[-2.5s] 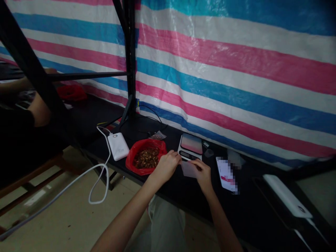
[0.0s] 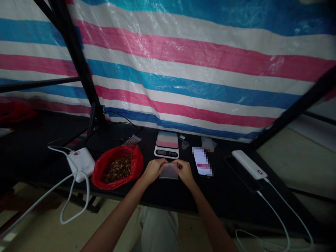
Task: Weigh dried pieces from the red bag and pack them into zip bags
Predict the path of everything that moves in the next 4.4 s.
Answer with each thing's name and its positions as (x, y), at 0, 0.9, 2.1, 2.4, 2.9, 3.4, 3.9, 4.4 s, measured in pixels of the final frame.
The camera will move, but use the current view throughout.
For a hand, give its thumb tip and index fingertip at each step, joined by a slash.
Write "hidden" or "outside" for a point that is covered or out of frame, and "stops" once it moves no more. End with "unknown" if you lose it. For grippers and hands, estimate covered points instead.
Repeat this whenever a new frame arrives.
clear zip bag: (169, 171) (166, 167) (161, 177) (162, 176) (160, 176) (160, 174) (165, 168) (163, 161)
left hand: (166, 165)/(169, 166) (167, 161)/(168, 159) (170, 169)/(173, 166) (169, 168)/(170, 167) (170, 170)/(170, 165) (167, 165)/(169, 164) (170, 172)/(170, 169) (166, 160)/(166, 159)
right hand: (173, 165)/(171, 166) (173, 169)/(173, 177) (161, 160)/(158, 161) (160, 159)/(157, 161) (161, 160)/(158, 162) (164, 159)/(162, 157) (169, 156)/(169, 154) (170, 156)/(170, 156)

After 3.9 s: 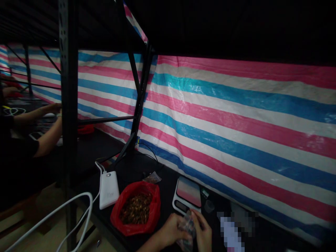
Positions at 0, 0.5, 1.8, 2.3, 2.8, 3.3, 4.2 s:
clear zip bag: (186, 230) (184, 218) (188, 233) (183, 212) (212, 204) (221, 208) (239, 216)
left hand: (191, 240)/(190, 235) (188, 218)/(187, 216) (189, 222)/(190, 236) (179, 205)/(183, 212) (178, 204)/(182, 213) (159, 178)/(160, 175) (157, 172)/(157, 171)
right hand: (191, 214)/(190, 211) (192, 214)/(191, 214) (194, 217)/(193, 214) (188, 219)/(187, 217) (212, 212)/(212, 211) unknown

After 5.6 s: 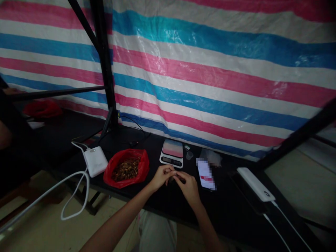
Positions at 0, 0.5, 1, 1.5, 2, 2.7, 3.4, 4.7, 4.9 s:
clear zip bag: (173, 177) (173, 175) (173, 178) (175, 176) (174, 177) (178, 178) (163, 161) (127, 156) (127, 156)
left hand: (176, 172)/(175, 176) (175, 171)/(173, 174) (175, 170)/(172, 175) (175, 172)/(172, 176) (176, 174)/(174, 176) (179, 178)/(178, 181) (159, 157)/(162, 158) (124, 152)/(125, 151) (122, 152)/(124, 151)
right hand: (175, 177)/(172, 173) (177, 176)/(174, 170) (176, 175)/(174, 172) (175, 177)/(173, 175) (176, 175)/(174, 175) (182, 175)/(181, 175) (174, 160)/(169, 159) (134, 152)/(132, 149) (136, 150)/(134, 147)

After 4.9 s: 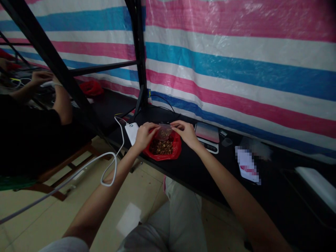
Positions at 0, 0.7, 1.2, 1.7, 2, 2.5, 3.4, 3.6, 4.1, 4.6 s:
clear zip bag: (164, 132) (163, 134) (163, 135) (165, 134) (165, 135) (165, 135) (183, 132) (167, 127) (159, 132) (180, 136)
left hand: (159, 128)/(160, 127) (158, 128)/(160, 128) (160, 129)/(161, 128) (163, 135)/(162, 129) (161, 135)/(159, 133) (162, 138)/(161, 135) (177, 135)/(176, 134) (163, 131)/(163, 131) (154, 131)/(153, 131) (173, 142)/(171, 139)
right hand: (172, 128)/(170, 125) (170, 131)/(170, 123) (172, 133)/(171, 130) (173, 130)/(172, 130) (174, 131)/(173, 130) (170, 135)/(170, 135) (186, 137)/(184, 136) (172, 132)/(171, 131) (165, 132)/(164, 132) (182, 142)/(180, 141)

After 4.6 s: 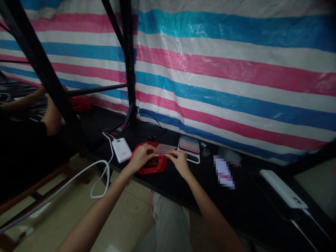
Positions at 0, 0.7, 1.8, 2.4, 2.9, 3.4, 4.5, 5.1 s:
clear zip bag: (165, 150) (201, 174) (201, 177) (199, 178) (199, 178) (200, 179) (228, 153) (225, 153)
left hand: (159, 156)/(157, 153) (193, 168)/(195, 171) (196, 174)/(197, 175) (193, 175)/(196, 176) (194, 173)/(196, 175) (195, 170)/(197, 173) (195, 163)/(193, 172) (196, 163)/(193, 172)
right hand: (166, 155)/(165, 154) (205, 174)/(201, 173) (204, 177)/(201, 177) (204, 178)/(199, 177) (203, 177)/(199, 177) (207, 175)/(205, 174) (233, 156)/(235, 158) (228, 152)/(236, 155)

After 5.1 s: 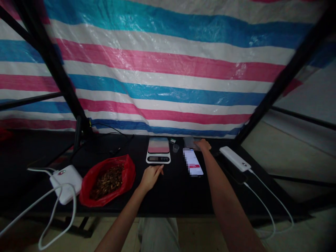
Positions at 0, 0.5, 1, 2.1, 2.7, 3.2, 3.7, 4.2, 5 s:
clear zip bag: (191, 143) (198, 143) stops
black smartphone with charging cable: (231, 169) (231, 169) (226, 163) (224, 167) (223, 167) (218, 169) (222, 163) (226, 167) (226, 167)
right hand: (193, 141)/(200, 142) (200, 143)/(205, 143) (221, 160)/(227, 155) (220, 166)/(231, 162) (219, 168)/(229, 162) (215, 173)/(227, 166) (217, 160)/(221, 155) (168, 173)/(166, 179) (169, 173)/(167, 179)

